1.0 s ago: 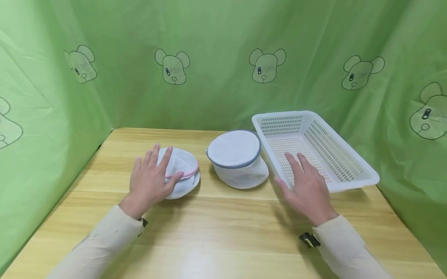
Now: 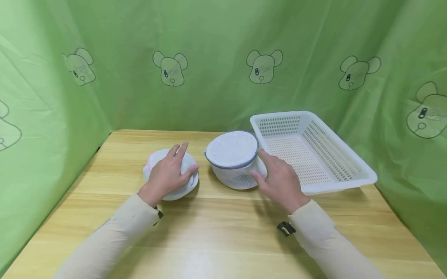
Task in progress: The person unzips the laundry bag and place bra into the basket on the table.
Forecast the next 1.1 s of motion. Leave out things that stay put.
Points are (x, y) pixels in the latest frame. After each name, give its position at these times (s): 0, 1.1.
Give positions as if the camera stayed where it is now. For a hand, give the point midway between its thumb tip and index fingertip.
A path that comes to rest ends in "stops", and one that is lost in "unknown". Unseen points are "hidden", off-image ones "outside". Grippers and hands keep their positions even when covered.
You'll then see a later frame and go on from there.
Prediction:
left hand: (204, 153) (217, 153)
right hand: (265, 161) (247, 166)

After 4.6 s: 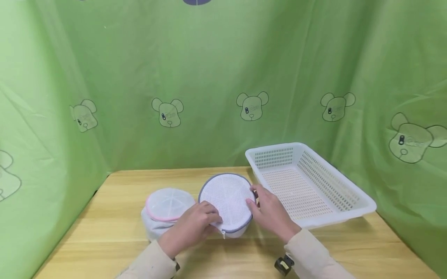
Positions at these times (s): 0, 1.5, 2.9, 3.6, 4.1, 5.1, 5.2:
left hand: (230, 225) (236, 215) (240, 215) (240, 212) (241, 213) stops
right hand: (260, 194) (249, 225) (246, 230) (247, 223) (249, 222) stops

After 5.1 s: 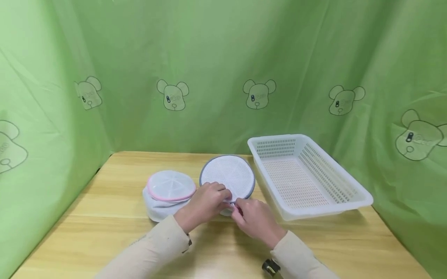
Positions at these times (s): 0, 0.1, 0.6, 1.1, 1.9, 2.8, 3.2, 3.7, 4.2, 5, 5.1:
left hand: (242, 202) (241, 201) (242, 203) (241, 201) (238, 201) (233, 199) stops
right hand: (248, 210) (248, 210) (250, 212) (250, 210) (256, 209) (261, 205) (265, 205) stops

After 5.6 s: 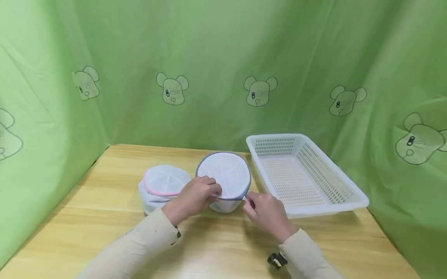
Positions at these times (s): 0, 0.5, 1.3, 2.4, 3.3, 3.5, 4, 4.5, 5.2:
left hand: (230, 196) (229, 196) (223, 193) (219, 190) (217, 186) (216, 187) (216, 187) (230, 198) (238, 199)

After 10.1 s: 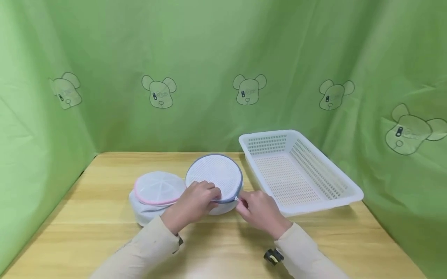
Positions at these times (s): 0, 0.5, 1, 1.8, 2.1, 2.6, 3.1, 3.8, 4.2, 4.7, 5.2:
left hand: (229, 201) (228, 201) (225, 200) (221, 199) (220, 199) (218, 199) (217, 199) (214, 199) (213, 200) stops

